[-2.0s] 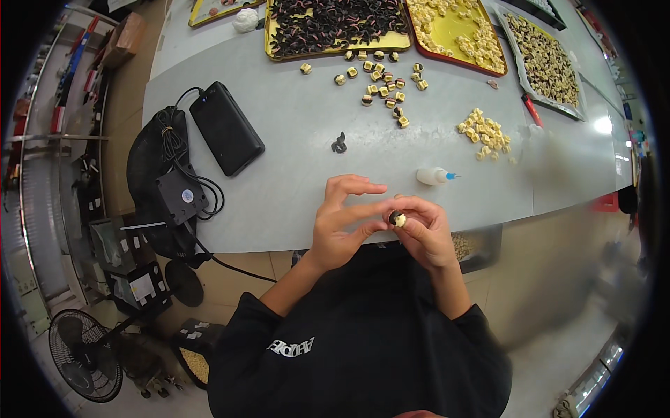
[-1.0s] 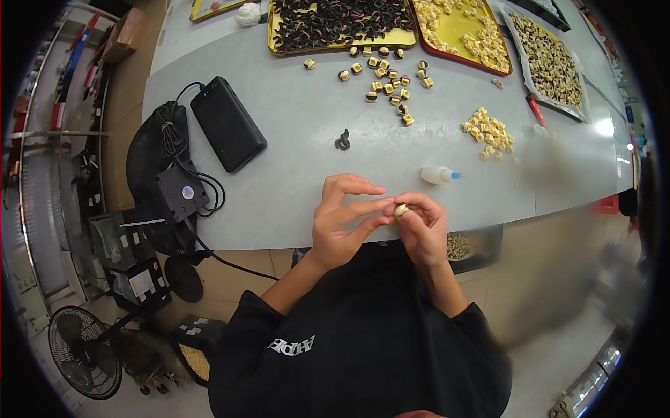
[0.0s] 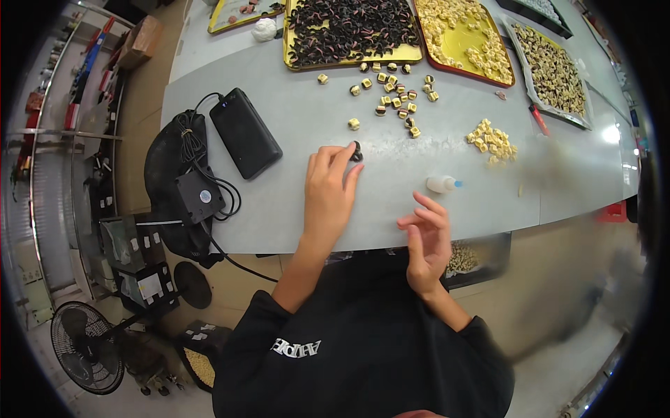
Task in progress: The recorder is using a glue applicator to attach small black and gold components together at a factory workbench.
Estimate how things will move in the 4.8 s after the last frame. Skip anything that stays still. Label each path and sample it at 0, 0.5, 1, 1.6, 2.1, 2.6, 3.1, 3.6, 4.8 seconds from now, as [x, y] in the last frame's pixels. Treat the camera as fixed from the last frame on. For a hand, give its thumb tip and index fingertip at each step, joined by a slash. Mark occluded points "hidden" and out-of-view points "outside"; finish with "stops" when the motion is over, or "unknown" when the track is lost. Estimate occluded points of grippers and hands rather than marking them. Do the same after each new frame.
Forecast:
glue bottle with blue nozzle: [442, 184] [442, 184] [448, 180] [453, 195] [449, 201] [449, 202] [450, 202] [451, 202] [463, 193]
black C-shaped clip: [355, 156] [357, 161] [373, 178] [392, 216] [396, 220] [396, 220] [396, 220] hidden [381, 212]
left hand: [356, 169]/[353, 146] [362, 166]/[357, 159] [377, 188]/[375, 171] [393, 226]/[391, 209] [394, 233]/[394, 215] stops
right hand: [414, 229]/[418, 208] [469, 210]/[483, 200] [436, 190]/[453, 168] [467, 192]/[452, 183] [459, 199]/[444, 189] [460, 201]/[447, 191] [462, 200]/[447, 193] [464, 202]/[446, 196] [463, 199]/[463, 187]

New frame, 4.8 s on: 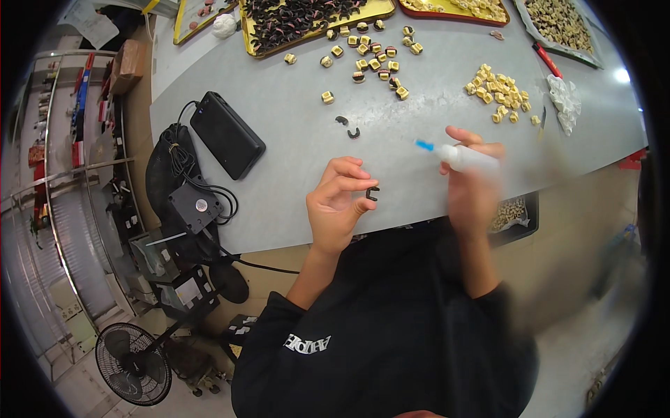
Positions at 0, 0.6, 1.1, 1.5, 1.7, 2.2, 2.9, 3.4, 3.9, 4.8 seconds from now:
glue bottle with blue nozzle: [465, 158] [433, 147] stops
black C-shaped clip: [372, 193] [367, 189] [371, 187] [374, 188] [378, 191] [379, 196] [378, 183] [375, 221] [401, 158] [412, 82]
small gold bead: hidden hidden [511, 117] [458, 157] [404, 195] [387, 196] [382, 188] [376, 224] [399, 157] [412, 82]
left hand: [382, 207]/[376, 187] [378, 202]/[368, 182] [381, 200]/[371, 184] [384, 201]/[374, 184] [389, 206]/[378, 186] [381, 212]/[380, 186] [388, 196]/[382, 173] [390, 230]/[391, 211] [355, 176]/[369, 182] [336, 144]/[338, 133]
right hand: [470, 163]/[468, 148] [432, 161]/[449, 139] [514, 126]/[520, 119] [505, 152]/[510, 144] [405, 207]/[408, 208] [390, 204]/[395, 200] [396, 194]/[396, 186] [388, 223]/[389, 198] [387, 187]/[385, 162] [486, 184]/[489, 178]

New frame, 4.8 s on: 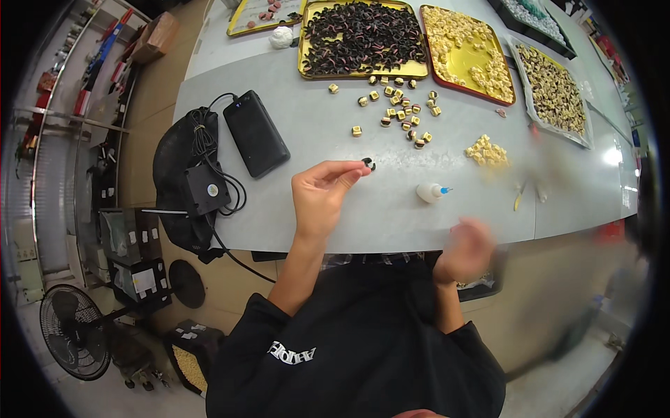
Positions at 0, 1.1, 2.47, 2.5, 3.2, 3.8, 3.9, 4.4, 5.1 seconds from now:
glue bottle with blue nozzle: [431, 191] [431, 191] [459, 195] [459, 195] [450, 196] stops
black C-shaped clip: [367, 163] [368, 167] [368, 180] [371, 181] [396, 218] stops
left hand: [358, 169]/[361, 161] [367, 174]/[365, 166] [373, 186]/[370, 165] [376, 189]/[373, 167] [395, 224]/[399, 209] [396, 227]/[398, 210] [396, 227]/[398, 209] [395, 228]/[398, 207] [393, 227]/[398, 202]
right hand: [468, 228]/[471, 223] [433, 201]/[447, 178] [466, 203]/[465, 185] [469, 203]/[468, 185] [465, 198]/[448, 186] [459, 200]/[444, 189] [460, 200]/[446, 189] [463, 201]/[447, 193] [464, 206]/[449, 196]

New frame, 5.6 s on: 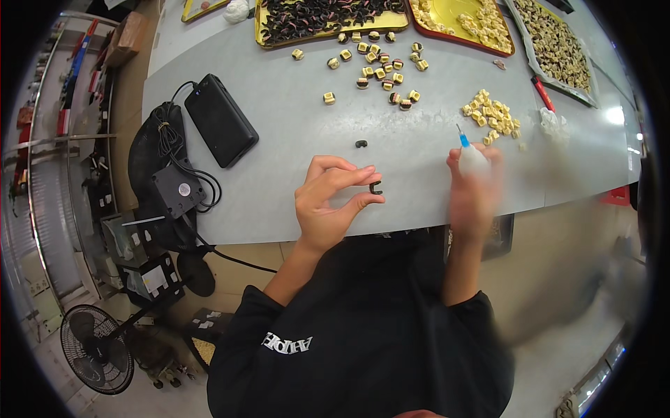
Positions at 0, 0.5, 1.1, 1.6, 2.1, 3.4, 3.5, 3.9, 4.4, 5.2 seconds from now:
glue bottle with blue nozzle: [472, 160] [436, 150] [431, 153] [431, 153] [431, 153] [431, 153] [431, 153] [427, 156] [459, 159] [459, 174]
black C-shaped clip: [375, 188] [373, 185] [377, 186] [394, 208] [392, 208] [422, 103] [425, 94] stops
black C-shaped clip: [361, 143] [361, 143] [361, 143] [361, 143] [361, 143] hidden hidden hidden [369, 186] [385, 190]
small gold bead: [487, 140] [487, 140] [488, 147] [401, 209] [397, 209] [422, 102] [425, 94] stops
left hand: [378, 196]/[372, 168] [375, 194]/[369, 168] [378, 195]/[373, 170] [390, 214]/[393, 191] [388, 213]/[391, 194] [367, 158]/[368, 150] [367, 159]/[368, 152] [375, 172]/[378, 153] [368, 186]/[371, 165] [387, 197]/[388, 178]
right hand: [471, 174]/[480, 151] [441, 160]/[457, 143] [488, 150]/[497, 144] [408, 215]/[413, 208] [401, 217]/[406, 205] [466, 148]/[463, 118] [463, 157]/[465, 127] [430, 166]/[437, 137] [463, 162]/[463, 141] [481, 168]/[462, 151]

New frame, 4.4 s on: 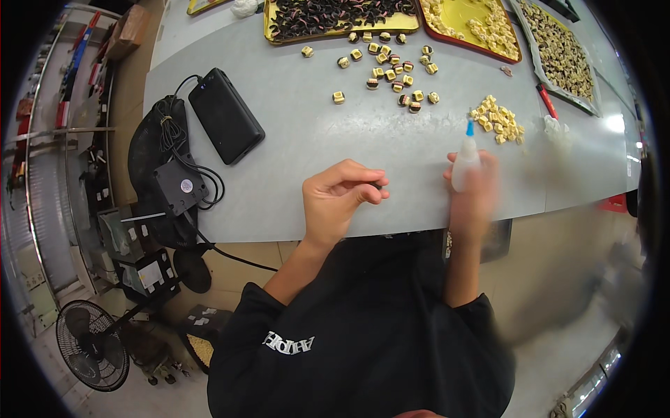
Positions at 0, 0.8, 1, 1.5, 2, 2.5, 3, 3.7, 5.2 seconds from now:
glue bottle with blue nozzle: [467, 164] [467, 179] [466, 182] [462, 187] [468, 189] [468, 190] [474, 168] [421, 124] [421, 124]
black C-shaped clip: [377, 187] [391, 192] [392, 197] [395, 203] [394, 203] [394, 201] [388, 192] [385, 191] [397, 205]
small gold bead: [499, 139] [499, 139] [499, 139] [499, 139] [499, 139] [499, 139] [499, 139] [499, 139] [403, 206]
left hand: [376, 188]/[380, 167] [393, 199]/[395, 180] [394, 202]/[398, 185] [396, 202]/[400, 191] [398, 206]/[400, 191] [398, 210]/[399, 191] [392, 200]/[392, 180] [391, 200]/[390, 181] [400, 217]/[403, 194]
right hand: [469, 166]/[469, 146] [486, 173]/[469, 155] [487, 185]/[468, 164] [481, 188]/[460, 165] [484, 191]/[466, 168] [485, 192]/[468, 170] [461, 171]/[488, 158] [505, 152]/[509, 143] [409, 208]/[408, 188]

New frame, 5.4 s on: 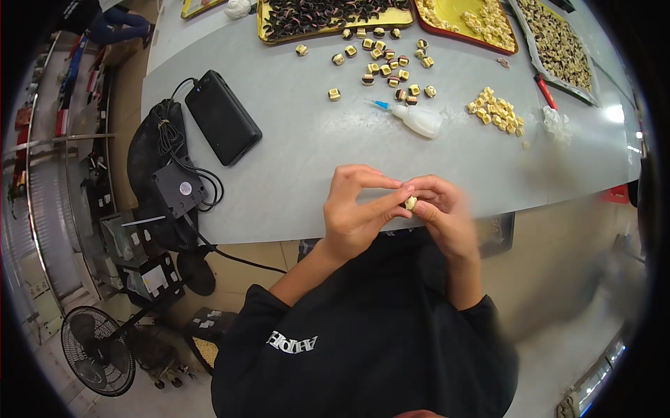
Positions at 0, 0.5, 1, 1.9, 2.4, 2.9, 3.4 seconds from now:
glue bottle with blue nozzle: [419, 119] [419, 119] [419, 119] [410, 171] [398, 179] [382, 178] [373, 176]
black C-shaped clip: [407, 203] [428, 142] [443, 83] [458, 97] stops
small gold bead: [411, 203] [450, 180] [442, 81] [458, 96] stops
left hand: [403, 207]/[410, 187] [382, 191]/[386, 172] [366, 182]/[378, 172] [404, 194]/[397, 163] [406, 196]/[395, 174] [385, 186]/[384, 174] [378, 182]/[375, 169]
right hand: [413, 206]/[405, 185] [451, 183]/[436, 166] [442, 110]/[447, 84] [413, 184]/[414, 161] [410, 191]/[411, 170] [559, 150]/[559, 146] [550, 140]/[550, 135]

